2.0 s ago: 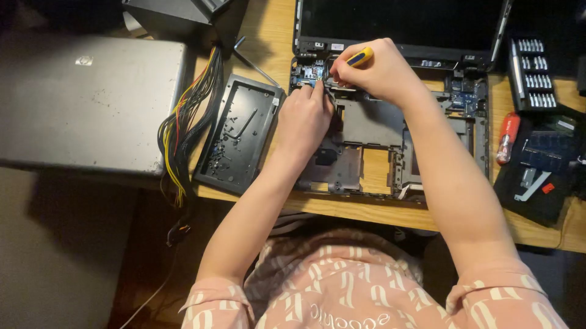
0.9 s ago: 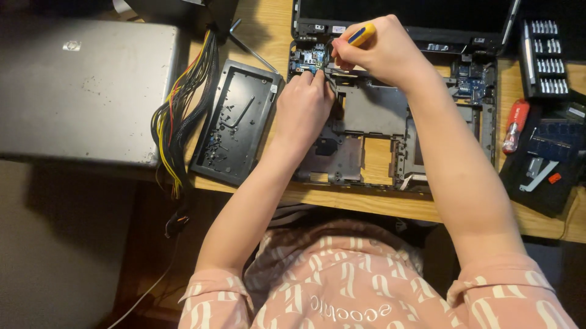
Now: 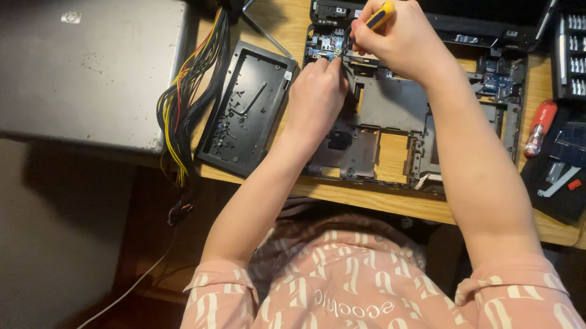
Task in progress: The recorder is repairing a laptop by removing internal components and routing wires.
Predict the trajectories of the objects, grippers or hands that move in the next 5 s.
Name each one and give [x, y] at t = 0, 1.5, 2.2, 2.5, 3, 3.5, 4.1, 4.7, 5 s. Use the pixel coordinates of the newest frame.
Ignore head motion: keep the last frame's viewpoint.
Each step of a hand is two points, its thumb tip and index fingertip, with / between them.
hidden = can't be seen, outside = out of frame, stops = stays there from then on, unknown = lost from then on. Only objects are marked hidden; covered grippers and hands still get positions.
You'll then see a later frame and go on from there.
yellow and blue screwdriver: [376, 19] [368, 23] [379, 14] [374, 19] [366, 26] [418, 6] [420, 64] [463, 91] [447, 141]
black laptop display cable: [350, 78] [348, 75] [347, 78] [350, 77] [347, 76] [345, 76] [350, 77] [354, 65] [357, 43]
left hand: [339, 77]/[336, 61] [337, 76]/[336, 52] [341, 79]/[342, 70] [342, 74]/[340, 63] [337, 77]/[336, 63] [328, 75]/[334, 57] [333, 79]/[344, 66] [352, 74]/[346, 58] [354, 50]/[353, 45]
right hand: [354, 27]/[360, 32] [345, 38]/[353, 47] [356, 16]/[359, 26] [351, 27]/[357, 27] [345, 31]/[353, 28] [393, 6]/[389, 8] [395, 69]/[391, 56] [438, 85]/[431, 72] [424, 133]/[421, 123]

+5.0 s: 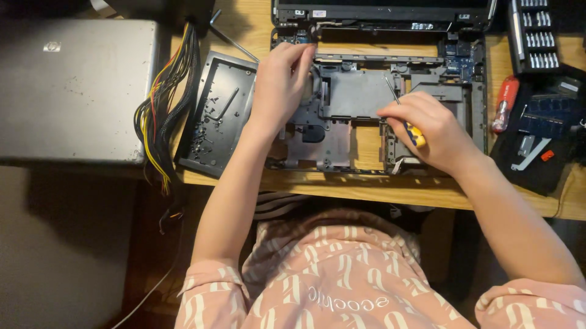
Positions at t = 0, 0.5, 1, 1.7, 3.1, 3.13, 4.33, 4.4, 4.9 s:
yellow and blue screwdriver: [410, 128] [408, 129] [414, 128] [473, 92] hidden hidden [494, 76] stops
open disassembled black laptop: [375, 78] [375, 78] [375, 78] [375, 78] [375, 78] [375, 78] [379, 55] stops
black laptop display cable: [312, 44] [297, 26] [305, 41] [316, 61] stops
left hand: [311, 51]/[312, 46] [290, 35]/[287, 15] [322, 36]/[320, 16] [380, 105]/[390, 79] [377, 88]/[368, 68] [377, 86]/[368, 67] [398, 132]/[396, 96] [398, 135]/[398, 96] [401, 137]/[399, 98]
right hand: [388, 123]/[383, 113] [389, 123]/[385, 113] [394, 119]/[391, 111] [457, 79]/[462, 70] [442, 91]/[442, 75] [442, 90]/[443, 74] unknown

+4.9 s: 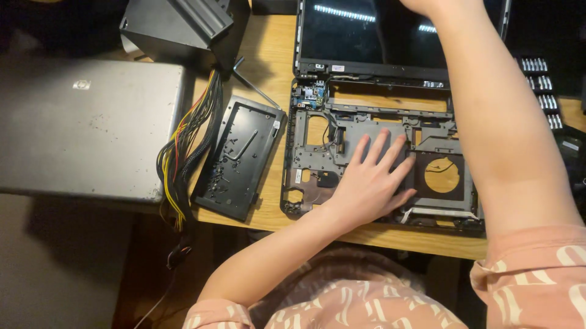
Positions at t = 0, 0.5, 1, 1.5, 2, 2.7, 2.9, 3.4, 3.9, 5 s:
open disassembled black laptop: [389, 117] [383, 112] [382, 112] [380, 113] [403, 121] stops
left hand: [411, 193]/[408, 158] [408, 188]/[406, 154] [408, 187]/[405, 152] [414, 187]/[404, 153] [390, 173]/[386, 144] [267, 161]/[259, 150] [310, 162]/[307, 139] [369, 115]/[363, 97] [388, 170]/[398, 140] [396, 229]/[403, 211]

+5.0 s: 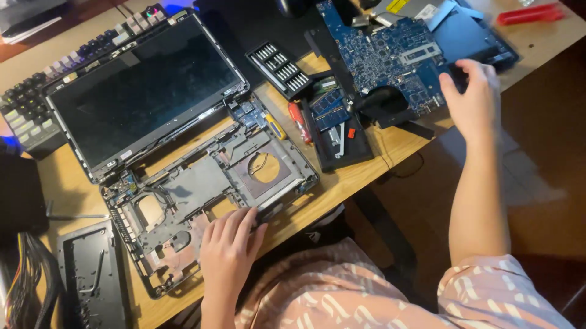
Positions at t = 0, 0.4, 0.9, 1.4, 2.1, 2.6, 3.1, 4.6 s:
blue laptop motherboard: [392, 62] [401, 56] [371, 70] [336, 87] [244, 168] [207, 253] [205, 216] [243, 144]
left hand: [261, 224]/[251, 208] [263, 222]/[251, 204] [263, 220]/[253, 203] [263, 208]/[255, 182] [232, 197]/[247, 191] [201, 221]/[220, 197] [174, 230]/[207, 198] [203, 219]/[208, 198]

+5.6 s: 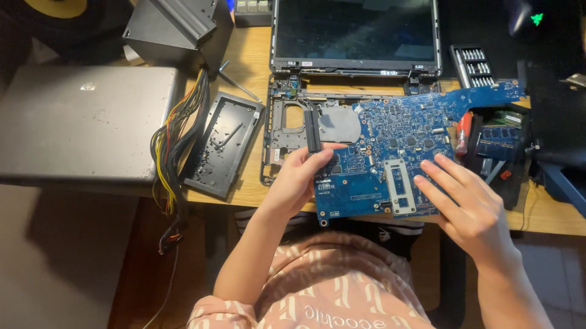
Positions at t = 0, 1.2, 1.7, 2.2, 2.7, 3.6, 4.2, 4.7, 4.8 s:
yellow and blue screwdriver: [439, 111] [439, 111] [439, 111] [439, 111] [439, 111] [452, 106] stops
blue laptop motherboard: [394, 151] [407, 130] [340, 130] [328, 125] [330, 128] [333, 128] [326, 132] stops
black laptop display cable: [307, 105] [296, 84] [292, 80] [294, 86] [304, 97] [304, 105] stops
left hand: [329, 153]/[346, 149] [298, 90]/[292, 88] [298, 85]/[286, 86] [297, 88]/[295, 89] [309, 108]/[303, 86] [360, 188]/[376, 156] [343, 185]/[365, 164] [347, 191]/[355, 172] [344, 197]/[356, 172]
right hand: [434, 205]/[418, 175] [457, 168]/[433, 144] [388, 168]/[360, 144] [369, 167]/[345, 140] [356, 178]/[347, 141] [458, 122]/[460, 109] [407, 129]/[413, 107] [408, 128]/[411, 102] [411, 127]/[415, 104]

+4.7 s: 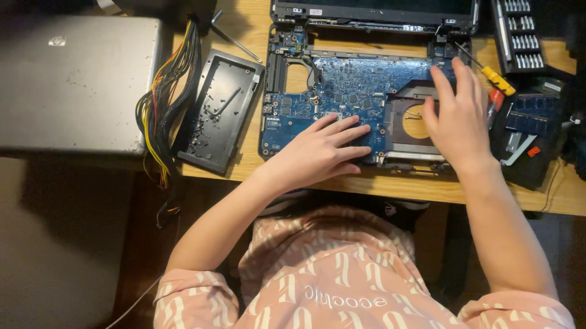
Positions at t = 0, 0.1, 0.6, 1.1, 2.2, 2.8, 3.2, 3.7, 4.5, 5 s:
black laptop display cable: [312, 70] [312, 70] [312, 70] [312, 70] [312, 70] [312, 70] [312, 70] [312, 70] [316, 74] [327, 56]
left hand: [355, 171]/[365, 150] [352, 178]/[367, 150] [365, 175]/[380, 144] [343, 172]/[353, 142] [349, 172]/[357, 145] [321, 165]/[341, 145] [321, 166]/[334, 146] [333, 164]/[331, 145] [316, 136]/[311, 131] [322, 119]/[318, 97]
right hand: [429, 101]/[437, 70] [432, 100]/[441, 73] [429, 102]/[449, 86] [430, 102]/[448, 78] [430, 102]/[446, 82] [428, 107]/[441, 87] [351, 172]/[353, 150] [349, 173]/[352, 154] [324, 105]/[311, 85] [346, 83]/[341, 70]

